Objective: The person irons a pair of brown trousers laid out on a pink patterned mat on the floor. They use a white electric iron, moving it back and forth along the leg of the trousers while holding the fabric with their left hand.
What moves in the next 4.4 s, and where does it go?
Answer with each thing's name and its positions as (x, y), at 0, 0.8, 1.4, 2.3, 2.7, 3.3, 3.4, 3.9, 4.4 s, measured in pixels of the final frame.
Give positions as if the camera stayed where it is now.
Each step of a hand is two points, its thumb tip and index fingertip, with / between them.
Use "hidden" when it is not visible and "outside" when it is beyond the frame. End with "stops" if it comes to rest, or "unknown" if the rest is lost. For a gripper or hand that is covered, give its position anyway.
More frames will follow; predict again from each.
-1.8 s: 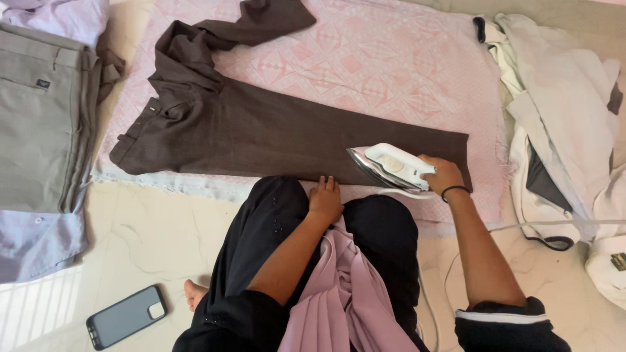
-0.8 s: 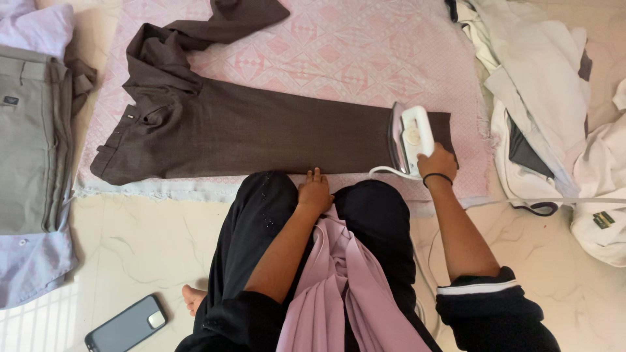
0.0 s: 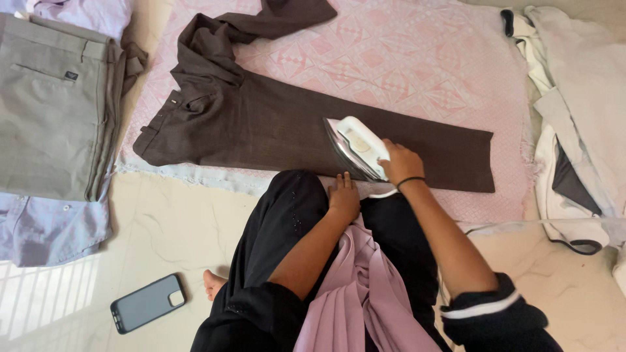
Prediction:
white electric iron: (358, 149) (449, 156) (402, 171) (272, 153) (298, 130) (436, 151) (454, 160) (445, 171) (430, 172)
left hand: (357, 206)/(351, 179) (358, 200)/(352, 179) (355, 197)/(349, 179) (362, 190)/(350, 168) (355, 197)/(350, 176) (347, 202)/(344, 177) (347, 203)/(343, 178) (348, 201)/(345, 178) (348, 196)/(342, 176)
right hand: (379, 161)/(385, 141) (445, 172)/(465, 173) (432, 181)/(434, 161) (306, 147)/(289, 132) (321, 136)/(319, 117) (443, 166)/(458, 161) (455, 171)/(468, 173) (465, 191)/(472, 168) (450, 191)/(457, 170)

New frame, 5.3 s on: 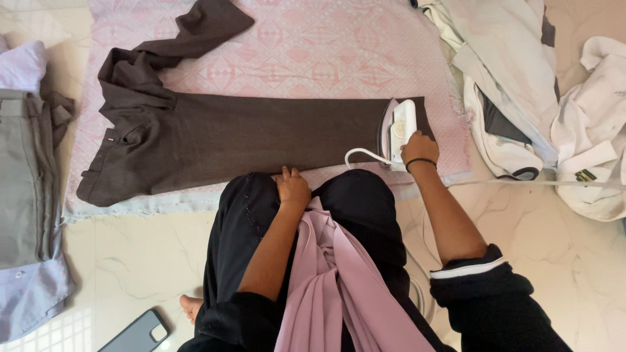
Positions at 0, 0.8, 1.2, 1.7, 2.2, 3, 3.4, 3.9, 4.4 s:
white electric iron: (398, 133) (294, 151) (325, 144) (405, 127) (338, 144) (316, 154) (392, 128) (355, 149) (228, 152)
left hand: (308, 188)/(297, 176) (313, 191)/(296, 170) (312, 192)/(298, 172) (314, 193)/(298, 174) (313, 195)/(299, 171) (301, 186)/(293, 173) (228, 181)/(223, 174) (212, 177)/(202, 177) (212, 177)/(207, 180)
right hand: (401, 147)/(417, 140) (325, 154)/(315, 134) (355, 150)/(347, 130) (412, 145)/(421, 135) (372, 137)/(359, 127) (347, 143)/(335, 131) (404, 143)/(416, 137) (384, 151)/(379, 135) (256, 152)/(251, 134)

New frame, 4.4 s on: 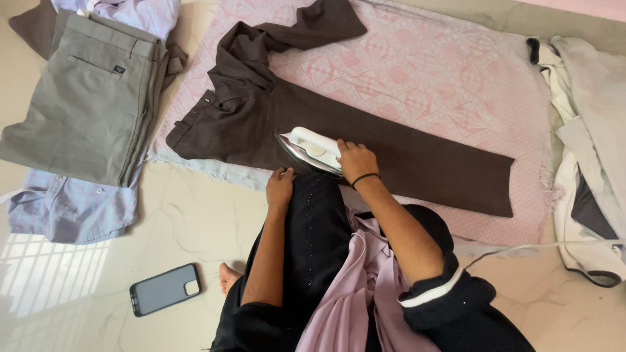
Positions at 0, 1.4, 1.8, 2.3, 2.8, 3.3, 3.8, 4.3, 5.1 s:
white electric iron: (313, 152) (437, 172) (460, 178) (495, 187) (457, 200) (342, 159) (383, 160) (498, 181) (344, 126)
left hand: (290, 168)/(282, 169) (281, 167)/(281, 166) (281, 165)/(280, 164) (284, 168)/(276, 166) (273, 169)/(268, 168) (274, 169)/(276, 170) (257, 162)/(258, 165) (225, 155)/(228, 157) (303, 166)/(285, 161)
right hand: (339, 160)/(341, 142) (452, 190)/(461, 185) (464, 198)/(478, 200) (491, 199)/(505, 208) (490, 211)/(493, 192) (376, 171)/(373, 145) (412, 174)/(413, 157) (508, 206)/(520, 203) (358, 144)/(367, 134)

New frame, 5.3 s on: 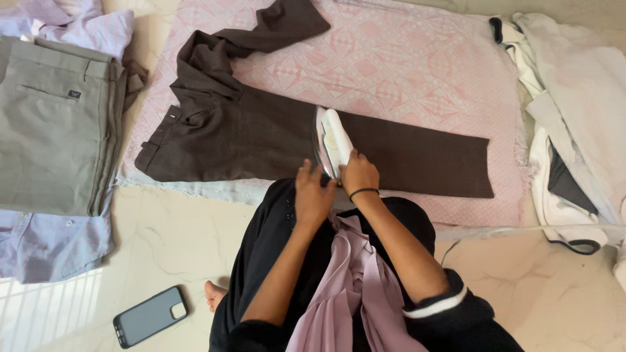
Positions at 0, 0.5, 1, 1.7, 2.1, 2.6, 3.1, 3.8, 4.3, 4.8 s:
white electric iron: (333, 143) (367, 149) (434, 176) (457, 186) (467, 164) (414, 170) (307, 156) (457, 167) (420, 176) (315, 153)
left hand: (331, 183)/(318, 167) (354, 218)/(349, 193) (354, 218)/(351, 192) (358, 220)/(355, 195) (359, 218)/(355, 194) (359, 215)/(353, 190) (360, 215)/(353, 192) (357, 213)/(349, 193) (353, 193)/(347, 171) (351, 194)/(339, 162)
right hand: (341, 166)/(354, 147) (372, 167)/(378, 141) (438, 201)/(452, 177) (453, 205)/(478, 188) (474, 186)/(490, 162) (445, 186)/(443, 162) (340, 166)/(329, 140) (458, 188)/(475, 186) (456, 187)/(454, 167) (346, 164)/(345, 146)

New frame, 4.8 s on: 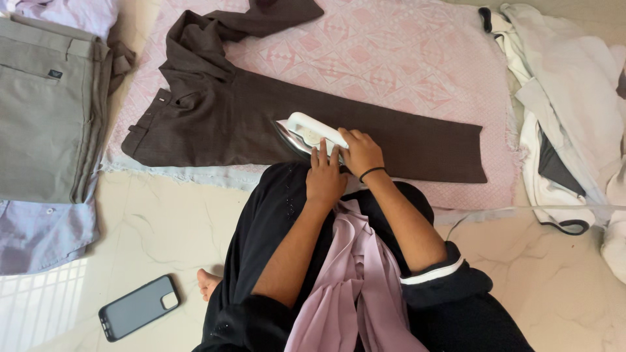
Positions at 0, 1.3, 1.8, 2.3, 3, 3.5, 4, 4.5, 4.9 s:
white electric iron: (311, 137) (347, 150) (273, 137) (359, 131) (471, 143) (456, 150) (455, 157) (454, 165) (438, 151)
left hand: (347, 178)/(336, 146) (350, 170)/(335, 138) (322, 143)/(298, 128) (348, 182)/(338, 160) (480, 248)/(459, 213) (182, 273)/(181, 273) (179, 274)/(181, 291) (462, 286)/(454, 251) (349, 168)/(342, 153)
right hand: (343, 147)/(341, 129) (379, 160)/(378, 144) (310, 142)/(309, 128) (379, 145)/(387, 133) (434, 151)/(471, 133) (456, 155)/(481, 149) (460, 158)/(471, 156) (458, 173)/(472, 172) (451, 161)/(460, 144)

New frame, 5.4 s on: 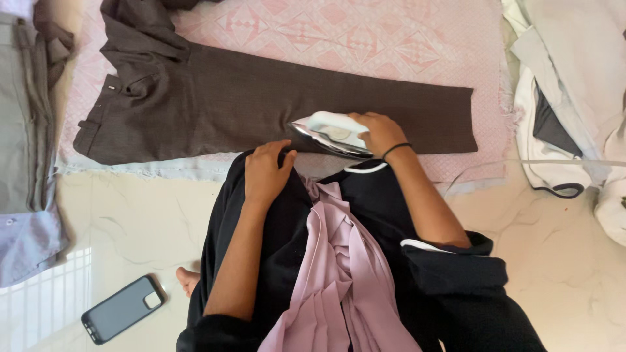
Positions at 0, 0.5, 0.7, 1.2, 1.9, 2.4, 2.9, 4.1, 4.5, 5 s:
white electric iron: (333, 134) (357, 150) (378, 142) (283, 135) (439, 129) (428, 123) (328, 130) (433, 126) (370, 139) (260, 137)
left hand: (292, 154)/(286, 143) (292, 156)/(284, 141) (294, 156)/(284, 141) (296, 159)/(287, 143) (303, 166)/(291, 151) (330, 186)/(322, 160) (329, 185)/(322, 161) (309, 135)/(295, 113) (189, 153)/(178, 159) (186, 153)/(179, 162)
right hand: (359, 135)/(348, 116) (388, 149)/(376, 132) (408, 146)/(403, 125) (310, 136)/(300, 115) (437, 134)/(457, 134) (447, 133)/(455, 109) (355, 125)/(348, 114) (447, 137)/(461, 110) (393, 139)/(387, 114) (282, 148)/(275, 118)

